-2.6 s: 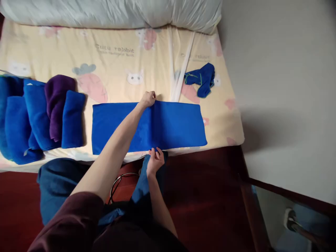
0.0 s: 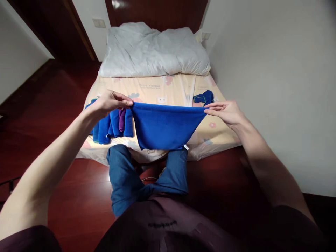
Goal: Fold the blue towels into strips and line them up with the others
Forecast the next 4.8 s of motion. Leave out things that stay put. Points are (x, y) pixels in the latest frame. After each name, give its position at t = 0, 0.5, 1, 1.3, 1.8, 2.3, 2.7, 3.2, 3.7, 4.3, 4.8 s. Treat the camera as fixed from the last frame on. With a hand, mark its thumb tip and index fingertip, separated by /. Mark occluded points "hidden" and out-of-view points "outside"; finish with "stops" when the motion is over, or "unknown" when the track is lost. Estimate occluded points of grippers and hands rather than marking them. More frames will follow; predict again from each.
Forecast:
blue towel with white tag: (166, 126) (166, 88) (160, 122) (161, 122) (160, 123) (159, 125) (160, 124) (160, 125) (160, 122) stops
left hand: (135, 104)/(132, 102) (141, 73)/(138, 71) (144, 135)/(143, 135) (142, 136)/(141, 134) (143, 134)/(142, 134) (145, 109)/(144, 109) (146, 106)/(146, 106) (147, 108)/(146, 107) (146, 104)/(145, 104) (155, 110)/(152, 106) (157, 120)/(156, 115)
right hand: (202, 111)/(205, 108) (194, 83)/(197, 80) (175, 134)/(178, 135) (176, 134)/(181, 135) (175, 136)/(178, 135) (172, 110)/(172, 112) (173, 108)/(173, 110) (172, 109)/(173, 111) (172, 107)/(172, 107) (168, 111)/(170, 106) (163, 119)/(165, 114)

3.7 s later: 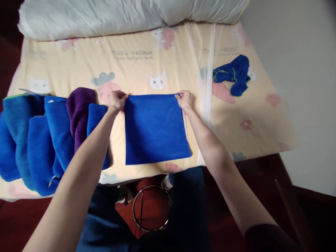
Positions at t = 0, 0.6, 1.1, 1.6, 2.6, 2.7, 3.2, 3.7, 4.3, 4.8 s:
blue towel with white tag: (156, 129) (156, 129) (156, 129) (156, 129) (159, 138) stops
left hand: (127, 97)/(126, 96) (145, 108)/(139, 99) (149, 130)/(147, 118) (143, 160)/(139, 145) (133, 170)/(131, 165) (133, 174)/(131, 169) (130, 172)/(132, 164) (128, 171)/(136, 163) (128, 170)/(134, 165) (129, 167)/(127, 169)
right hand: (175, 95)/(175, 95) (168, 106)/(171, 96) (161, 126)/(163, 114) (171, 148)/(175, 135) (190, 160)/(190, 156) (191, 163)/(188, 159) (192, 167)/(186, 158) (192, 165)/(184, 157) (190, 166)/(182, 161) (189, 160)/(187, 156)

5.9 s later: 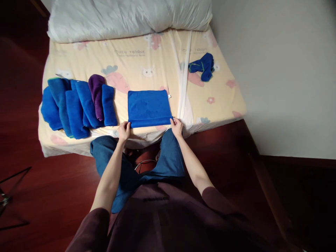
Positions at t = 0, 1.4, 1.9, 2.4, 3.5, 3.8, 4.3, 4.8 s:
left hand: (129, 122)/(130, 124) (135, 128)/(136, 119) (131, 130)/(136, 123) (130, 132)/(134, 127) (130, 126)/(129, 127) stops
right hand: (171, 118)/(171, 119) (167, 125)/(165, 118) (171, 126)/(165, 120) (172, 128)/(167, 123) (171, 120)/(172, 121) stops

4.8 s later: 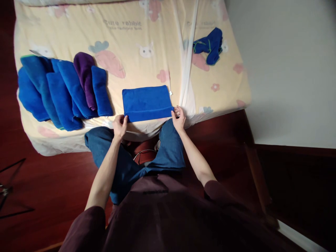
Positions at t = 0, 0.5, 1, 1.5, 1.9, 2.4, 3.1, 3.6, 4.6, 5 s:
left hand: (127, 116)/(126, 117) (141, 126)/(143, 116) (135, 121)/(138, 111) (125, 127)/(135, 119) (123, 126)/(131, 118) (125, 125)/(131, 120) (125, 122)/(128, 117) (126, 119)/(123, 118) (125, 119)/(122, 114) (125, 121)/(129, 117)
right hand: (173, 111)/(176, 106) (166, 120)/(163, 112) (167, 116)/(162, 108) (169, 120)/(162, 116) (170, 118)/(166, 113) (171, 119)/(167, 115) (170, 115)/(168, 112) (170, 112)/(170, 112) (170, 112)/(172, 107) (170, 114)/(167, 108)

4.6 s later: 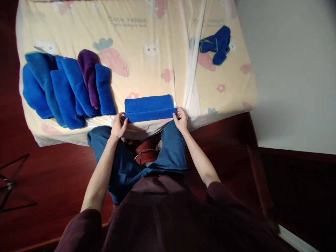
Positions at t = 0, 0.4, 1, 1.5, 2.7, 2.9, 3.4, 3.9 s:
left hand: (127, 119)/(125, 114) (127, 121)/(131, 116) (132, 123)/(133, 111) (127, 122)/(134, 112) (125, 116)/(124, 114) (125, 116)/(123, 113) (142, 122)/(142, 111) (138, 125)/(137, 123)
right hand: (174, 113)/(175, 107) (174, 115)/(170, 109) (170, 118)/(166, 108) (173, 117)/(166, 110) (172, 110)/(173, 105) (172, 108)/(173, 104) (158, 114)/(156, 104) (165, 110)/(163, 100)

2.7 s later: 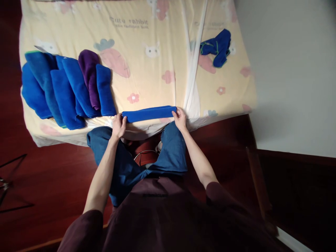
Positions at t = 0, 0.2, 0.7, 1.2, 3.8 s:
blue towel with white tag: (149, 114) (149, 114) (149, 111) (149, 111) (113, 78)
left hand: (126, 117)/(124, 114) (126, 116)/(124, 114) (143, 123)/(143, 112) (138, 126)/(138, 124) (104, 80)/(78, 64)
right hand: (173, 111)/(174, 107) (172, 110)/(173, 105) (159, 115)/(157, 105) (165, 112)/(164, 101) unknown

